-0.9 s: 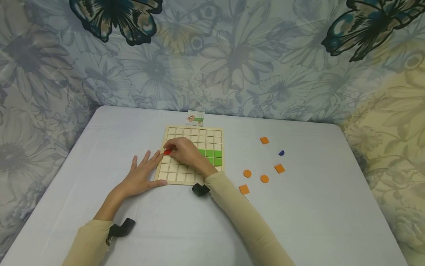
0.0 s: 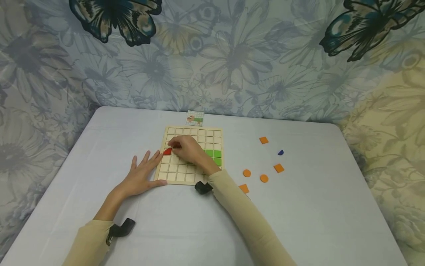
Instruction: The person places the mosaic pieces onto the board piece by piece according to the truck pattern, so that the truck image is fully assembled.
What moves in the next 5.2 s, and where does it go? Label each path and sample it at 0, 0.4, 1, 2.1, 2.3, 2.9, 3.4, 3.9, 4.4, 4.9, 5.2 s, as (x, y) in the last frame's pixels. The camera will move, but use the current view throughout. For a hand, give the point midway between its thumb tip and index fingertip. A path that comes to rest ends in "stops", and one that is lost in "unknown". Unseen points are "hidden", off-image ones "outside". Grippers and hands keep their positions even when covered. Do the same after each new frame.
orange square mosaic piece: (264, 140) (264, 140) (264, 140) (264, 140) (264, 140) (264, 140) (264, 140) (265, 141) (263, 142) (254, 147) (248, 148)
right hand: (176, 148) (178, 149) (190, 146) (225, 140) (232, 140) (257, 137) (268, 138) (271, 140) (268, 142) (259, 146) (253, 148)

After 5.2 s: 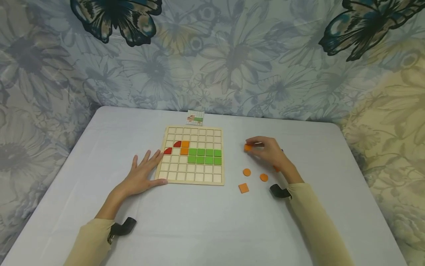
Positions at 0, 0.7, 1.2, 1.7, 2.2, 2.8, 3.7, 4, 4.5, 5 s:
orange square mosaic piece: (248, 148) (235, 148) (227, 146) (216, 148) (202, 154) (190, 158) (184, 159) stops
right hand: (253, 147) (240, 148) (232, 146) (220, 148) (206, 154) (192, 159) (186, 160) unknown

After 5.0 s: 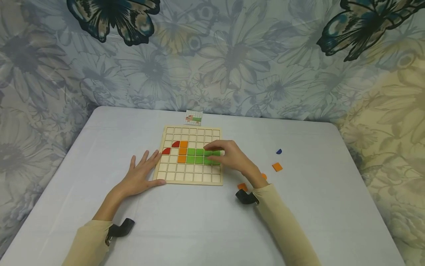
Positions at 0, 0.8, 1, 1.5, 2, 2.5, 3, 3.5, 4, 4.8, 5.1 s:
orange square mosaic piece: (242, 187) (242, 187) (242, 187) (242, 187) (242, 187) (241, 187) (239, 182) (234, 177) (230, 171) (213, 164) (205, 162)
right hand: (211, 154) (232, 165) (235, 170) (243, 181) (248, 188) (249, 188) (247, 184) (242, 177) (236, 171) (219, 165) (211, 164)

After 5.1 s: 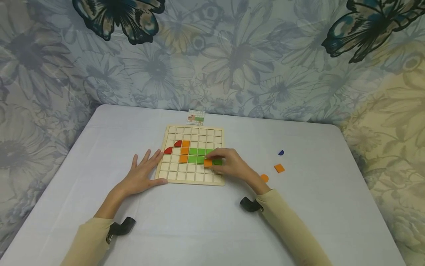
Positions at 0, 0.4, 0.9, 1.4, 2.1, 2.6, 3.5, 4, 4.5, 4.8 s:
orange square mosaic piece: (208, 163) (199, 160) (192, 157) (182, 155) (175, 157) stops
right hand: (214, 164) (205, 161) (197, 158) (186, 156) (180, 158) (179, 159) (207, 151) (226, 156) (238, 158) (248, 158)

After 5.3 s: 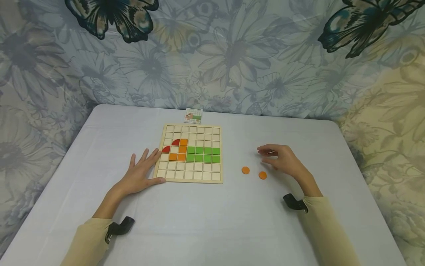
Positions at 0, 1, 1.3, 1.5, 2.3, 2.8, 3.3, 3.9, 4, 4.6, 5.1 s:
orange square mosaic piece: hidden (278, 164) (276, 163) (275, 161) (260, 159) (245, 156) (234, 155) (222, 158) (219, 157) (206, 159) (194, 158)
right hand: (266, 156) (284, 164) (284, 164) (282, 163) (267, 160) (252, 157) (240, 156) (227, 158) (225, 158) (210, 161) (198, 159)

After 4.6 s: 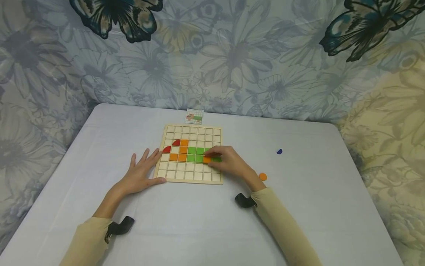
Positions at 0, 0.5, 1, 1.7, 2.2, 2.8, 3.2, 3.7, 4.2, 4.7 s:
orange square mosaic piece: (207, 160) (195, 158) (184, 157) (172, 156) (166, 156) stops
right hand: (211, 161) (198, 160) (187, 159) (175, 157) (169, 156) unknown

